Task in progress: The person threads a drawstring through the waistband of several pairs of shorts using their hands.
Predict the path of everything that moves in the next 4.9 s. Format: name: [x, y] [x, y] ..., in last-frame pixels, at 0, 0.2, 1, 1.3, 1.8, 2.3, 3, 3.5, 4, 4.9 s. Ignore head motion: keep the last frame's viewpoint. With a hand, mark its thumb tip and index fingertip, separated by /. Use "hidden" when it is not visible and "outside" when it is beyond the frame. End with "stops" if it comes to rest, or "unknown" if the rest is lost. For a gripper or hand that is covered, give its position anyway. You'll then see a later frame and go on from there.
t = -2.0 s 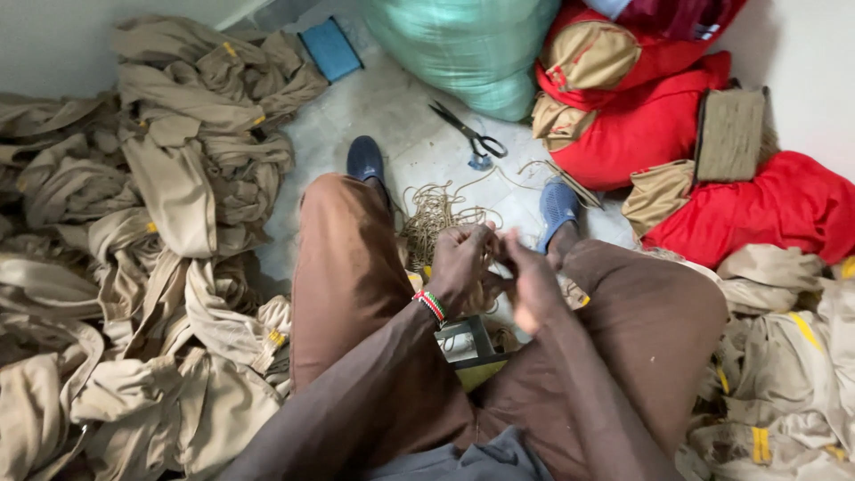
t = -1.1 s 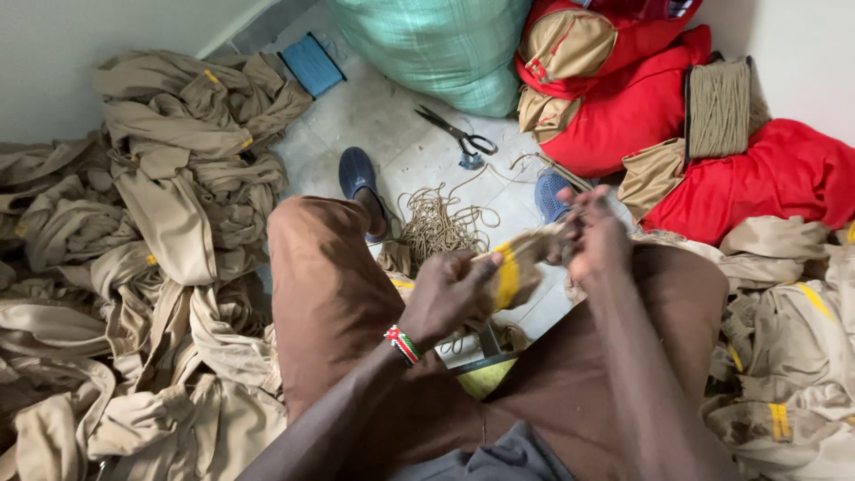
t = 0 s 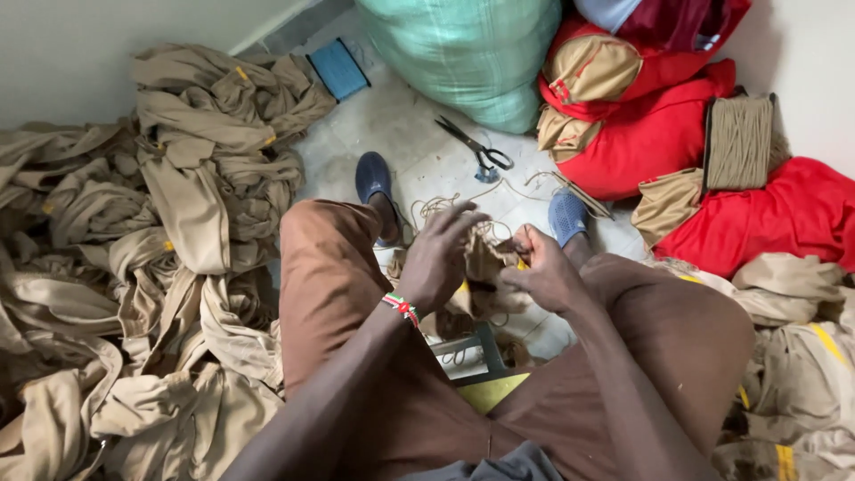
beige shorts with yellow stripes: [481, 281] [489, 280] [487, 265] [490, 263] [465, 258] [476, 241] [470, 207] [469, 209] [462, 204] [462, 204]
black scissors: [476, 146] [476, 146] [476, 146] [476, 146] [476, 146] [476, 146] [478, 141] [478, 144] [493, 152] [414, 240]
beige drawstring cord: [438, 214] [438, 214] [438, 214] [438, 214] [438, 214] [438, 214] [448, 143] [454, 140] [468, 109] [430, 198]
left hand: [464, 252]/[479, 227] [462, 253]/[476, 242] [441, 229]/[451, 224] [475, 261]/[471, 251] [387, 198]/[387, 203] [454, 206]/[457, 213] [455, 168]/[457, 179] [458, 168]/[457, 181] [457, 153]/[460, 161] [381, 230]/[381, 242]
right hand: [503, 275]/[528, 248] [524, 269]/[548, 243] [552, 246]/[556, 233] [523, 255]/[518, 238] [574, 262]/[589, 259] [519, 248]/[542, 249] [484, 180]/[494, 165] [492, 173]/[502, 153] [506, 179]/[511, 168] [436, 241]/[443, 250]

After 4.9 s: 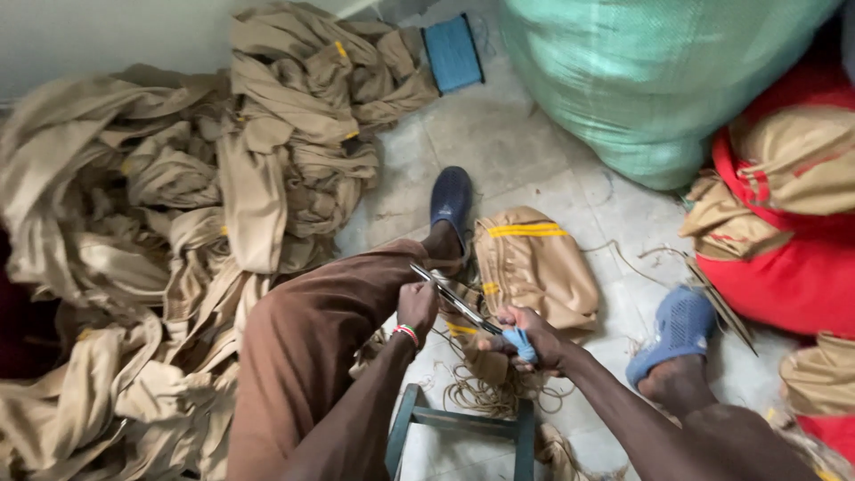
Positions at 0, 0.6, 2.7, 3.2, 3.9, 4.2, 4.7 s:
black scissors: [468, 311] [608, 205] [614, 209] stops
beige drawstring cord: [484, 387] [551, 335] outside hidden hidden hidden hidden
thin metal threading needle: hidden hidden hidden hidden [564, 472] outside outside
left hand: [433, 287]/[427, 305] [499, 333]/[495, 348] [618, 435]/[618, 430] [535, 447]/[541, 447] [510, 409]/[516, 412] [555, 475]/[539, 455] [553, 477]/[555, 472]
right hand: [494, 321]/[500, 338] [606, 242]/[627, 223] outside [577, 462]/[545, 419] outside/[579, 458] outside outside

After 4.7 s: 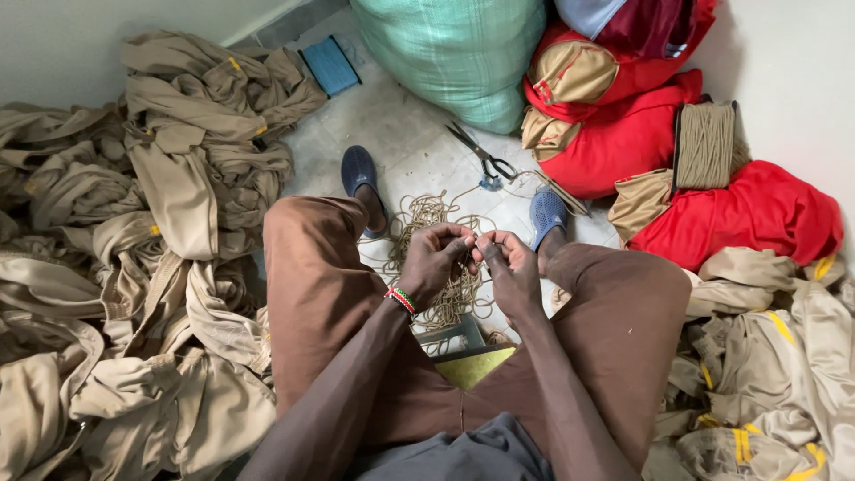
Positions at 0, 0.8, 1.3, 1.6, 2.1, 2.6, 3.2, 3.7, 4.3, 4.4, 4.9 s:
beige shorts with yellow stripes: hidden hidden hidden hidden hidden hidden hidden hidden [822, 432] [812, 444] [813, 333]
beige drawstring cord: [438, 261] [439, 261] [436, 260] [430, 252] [437, 249] [492, 268] [502, 279] [497, 275] [524, 283] [514, 278] [557, 294]
left hand: [473, 238]/[473, 238] [481, 247]/[482, 239] [479, 251]/[480, 248] [470, 249]/[477, 257] [478, 253]/[480, 251] [490, 263]/[494, 260] [498, 259]/[501, 256] [505, 265]/[506, 265] [518, 265]/[518, 270] [516, 268]/[516, 272] [529, 274]/[531, 279]
right hand: [480, 241]/[478, 242] [480, 242]/[475, 247] [479, 248]/[478, 253] [469, 247]/[474, 248] [482, 254]/[491, 239] [555, 241]/[570, 227] [509, 265]/[508, 267] [519, 251]/[506, 239] [782, 417]/[813, 459] [767, 437]/outside outside

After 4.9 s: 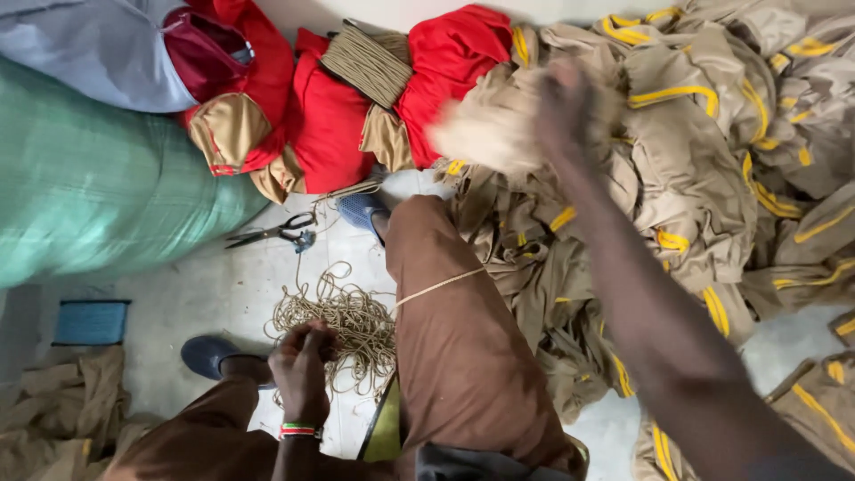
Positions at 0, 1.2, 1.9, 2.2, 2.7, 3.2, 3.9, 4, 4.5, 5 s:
beige shorts with yellow stripes: [514, 127] [290, 400] [306, 411] [266, 400] [281, 411] [294, 437] [262, 434] [258, 437] [263, 446] [263, 447]
beige drawstring cord: [341, 325] [156, 438] [156, 438] [156, 438] [156, 438] [156, 438] [174, 418] [171, 420] [160, 433] [148, 443]
thin metal threading needle: hidden hidden hidden hidden hidden [274, 270] [312, 252] [304, 273] [268, 378] [259, 384]
left hand: [322, 325]/[327, 326] [277, 386]/[252, 366] [267, 393]/[258, 365] [249, 431]/[208, 426] [226, 445]/[207, 402] [263, 445]/[237, 398] [230, 414]/[227, 384] [241, 418]/[221, 384] [254, 439]/[247, 392] [255, 440]/[250, 392]
right hand: [540, 79]/[554, 60] [278, 357]/[280, 340] [284, 345]/[275, 321] [285, 349]/[287, 334] [312, 324]/[300, 303] [305, 336]/[297, 315] [286, 287]/[303, 296] [282, 277]/[310, 311] [265, 375]/[297, 356] [257, 373]/[287, 360]

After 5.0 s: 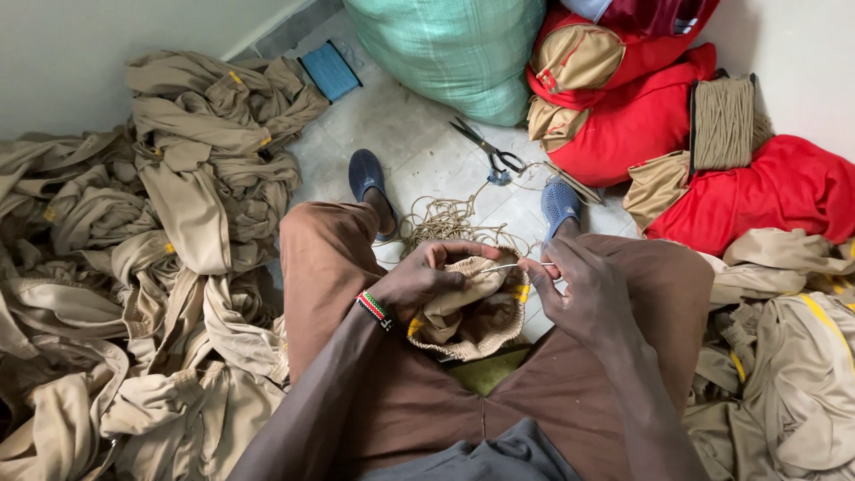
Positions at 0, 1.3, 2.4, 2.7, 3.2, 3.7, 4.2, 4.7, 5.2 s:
beige shorts with yellow stripes: [470, 305] [475, 318] [495, 300] [494, 298] [502, 305] [499, 288] [489, 291] [501, 282] [501, 289]
beige drawstring cord: [448, 224] [417, 225] stops
left hand: [473, 295]/[502, 263] [489, 259]/[489, 255] [468, 269]/[482, 253] [482, 265]/[491, 258] [500, 273]/[497, 276] [473, 254]/[463, 260] [484, 264]/[481, 257] [472, 265]/[484, 253] [488, 274]/[489, 272]
right hand: [524, 259]/[552, 275] [487, 269]/[495, 268] [524, 259]/[526, 251] [510, 255]/[519, 249] [522, 256]/[526, 271] [557, 249]/[550, 251] [508, 245]/[516, 260] [549, 247]/[548, 251] [525, 261]/[525, 254]

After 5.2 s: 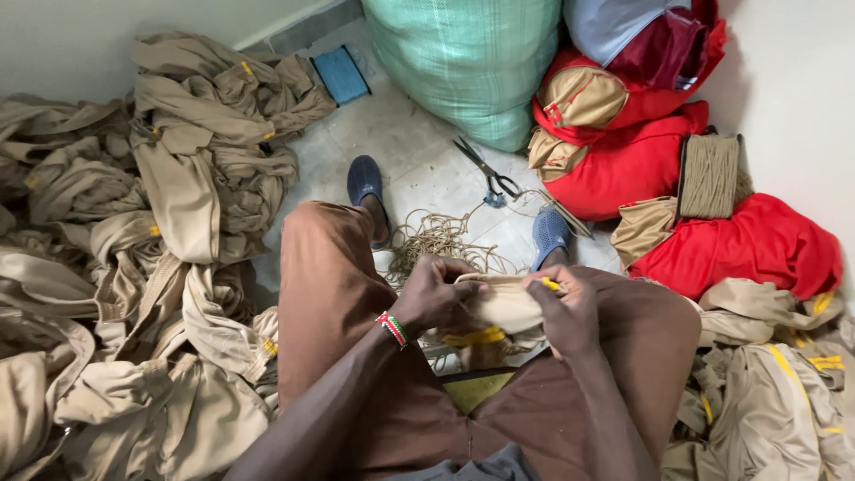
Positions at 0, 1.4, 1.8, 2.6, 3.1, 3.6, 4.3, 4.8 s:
beige shorts with yellow stripes: [497, 311] [489, 308] [480, 302] [480, 293] [491, 287] [488, 302] [472, 315] [484, 303]
left hand: [487, 295]/[488, 294] [493, 293]/[474, 306] [495, 266]/[476, 301] [475, 259]/[478, 256] [465, 253]/[475, 250] [465, 269]/[476, 257] [489, 287]/[473, 299] [493, 279]/[482, 291]
right hand: [523, 287]/[524, 279] [524, 273]/[530, 289] [521, 265]/[525, 272] [498, 251]/[505, 258] [535, 253]/[536, 255] [503, 266]/[511, 264] [509, 252]/[490, 273] [522, 257]/[527, 282]

